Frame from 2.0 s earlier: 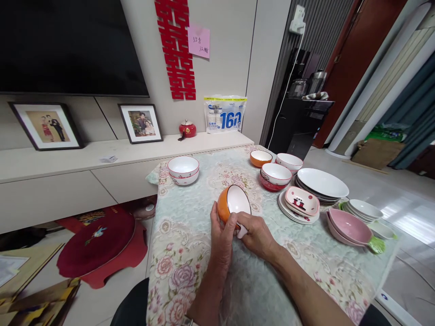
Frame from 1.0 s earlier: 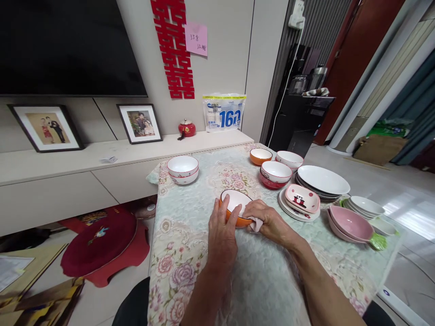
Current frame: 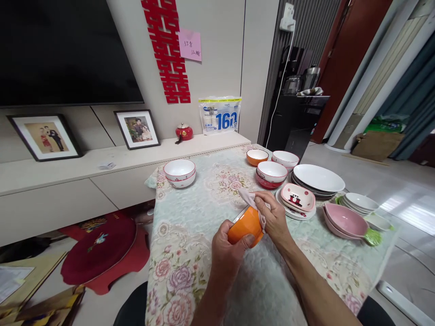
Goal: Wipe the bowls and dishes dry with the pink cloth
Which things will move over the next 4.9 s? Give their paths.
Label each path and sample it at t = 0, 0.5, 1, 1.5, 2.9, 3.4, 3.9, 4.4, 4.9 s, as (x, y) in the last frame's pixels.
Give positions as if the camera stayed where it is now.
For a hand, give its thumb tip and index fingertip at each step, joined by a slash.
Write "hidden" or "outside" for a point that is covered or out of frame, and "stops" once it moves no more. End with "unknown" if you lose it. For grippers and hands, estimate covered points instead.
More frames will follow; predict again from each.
orange bowl with white interior: (245, 226) (241, 217) (246, 223) (243, 227) (234, 229) (233, 218) (239, 218) (239, 226) (248, 225)
pink cloth: (251, 202) (235, 222) (258, 201) (251, 205) (239, 214) (246, 205) (255, 203) (249, 206) (274, 215)
left hand: (251, 234)/(239, 237) (244, 228)/(238, 226) (244, 228)/(238, 233) (243, 230)/(235, 235) (239, 226)/(232, 233) (230, 221)/(227, 224) (237, 224)/(232, 229) (240, 227)/(233, 235) (231, 227)/(237, 218)
right hand: (256, 198)/(250, 196) (240, 223)/(234, 224) (260, 197)/(254, 195) (255, 204)/(249, 198) (245, 215)/(236, 205) (249, 208)/(243, 195) (257, 203)/(249, 191) (253, 208)/(243, 197) (266, 197)/(259, 202)

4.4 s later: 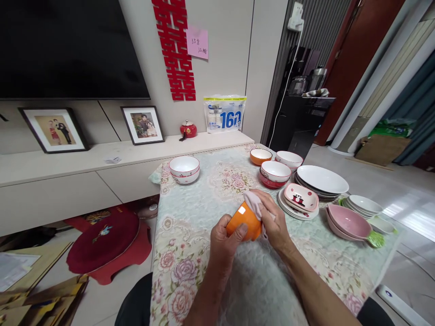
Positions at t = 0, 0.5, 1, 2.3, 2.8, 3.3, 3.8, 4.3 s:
orange bowl with white interior: (244, 222) (253, 221) (254, 224) (249, 224) (255, 220) (254, 227) (245, 229) (233, 216)
pink cloth: (254, 203) (278, 213) (266, 200) (261, 204) (282, 216) (266, 213) (251, 209) (245, 206)
left hand: (245, 223)/(238, 230) (237, 222)/(242, 214) (253, 232)/(241, 232) (253, 230)/(239, 233) (245, 228)/(245, 214) (251, 232)/(240, 232) (253, 232)/(238, 235) (236, 218)/(229, 220)
right hand: (258, 205)/(248, 194) (271, 195)/(263, 200) (266, 197)/(260, 201) (262, 201)/(252, 195) (272, 195)/(262, 206) unknown

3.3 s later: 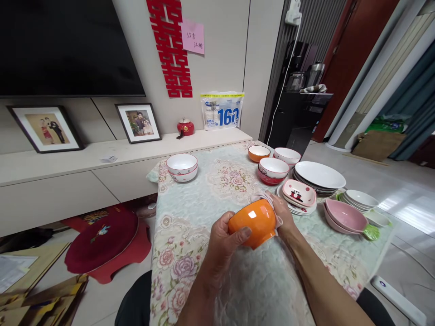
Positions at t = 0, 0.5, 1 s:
orange bowl with white interior: (253, 223) (243, 225) (232, 213)
pink cloth: (265, 209) (249, 205) (244, 203)
left hand: (250, 228)/(239, 228) (252, 228)/(237, 231) (234, 214)/(228, 217)

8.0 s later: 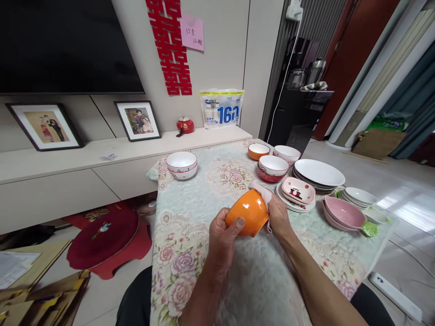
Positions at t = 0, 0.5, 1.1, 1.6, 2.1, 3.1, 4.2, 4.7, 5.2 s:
orange bowl with white interior: (247, 213) (254, 221) (233, 205) (233, 208) (236, 209) (246, 213) (251, 229) (252, 224) (254, 233)
pink cloth: (262, 193) (266, 196) (255, 202) (251, 215) (253, 212) (271, 201) (231, 205) (258, 224) (245, 211)
left hand: (243, 217)/(236, 220) (249, 225)/(242, 226) (219, 205)/(223, 195) (224, 206)/(227, 197) (228, 208)/(231, 200) (261, 234)/(254, 241) (239, 223)/(233, 205) (239, 229)/(234, 206) (251, 224)/(245, 210)
right hand: (263, 194)/(251, 190) (266, 193)/(255, 195) (255, 200)/(248, 187) (252, 202)/(250, 201) (256, 201)/(253, 201) (270, 189)/(270, 189) (232, 196)/(229, 197) (261, 208)/(264, 212) (254, 209)/(250, 209)

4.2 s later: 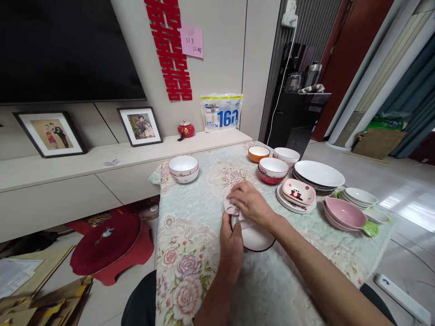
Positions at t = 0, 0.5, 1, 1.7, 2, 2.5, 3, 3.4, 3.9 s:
orange bowl with white interior: (254, 230) (253, 225) (256, 234) (255, 226) (251, 232) (248, 222) (244, 220) (246, 215) (256, 221)
pink cloth: (232, 207) (259, 225) (246, 213) (256, 216) (244, 210) (251, 216) (249, 217) (275, 206) (250, 227)
left hand: (241, 225)/(235, 207) (241, 231)/(236, 208) (252, 225)/(247, 211) (250, 220)/(243, 207) (246, 219)/(239, 206) (243, 217)/(236, 206) (235, 213)/(230, 203) (227, 208)/(234, 202) (239, 213)/(242, 204)
right hand: (234, 198)/(230, 199) (262, 209)/(265, 213) (255, 210)/(251, 211) (262, 206)/(262, 207) (251, 207)/(245, 203) (259, 206)/(260, 208) (255, 205)/(256, 208) (277, 195)/(276, 201) (251, 224)/(240, 217)

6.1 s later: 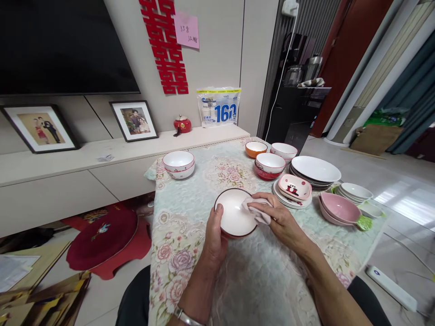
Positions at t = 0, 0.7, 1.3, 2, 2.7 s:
orange bowl with white interior: (237, 213) (246, 215) (255, 217) (247, 211) (255, 225)
pink cloth: (258, 210) (261, 206) (244, 227) (246, 233) (267, 199)
right hand: (260, 211)/(247, 206) (262, 208)/(253, 194) (244, 227)/(235, 229) (243, 231)/(229, 220) (268, 202)/(261, 193)

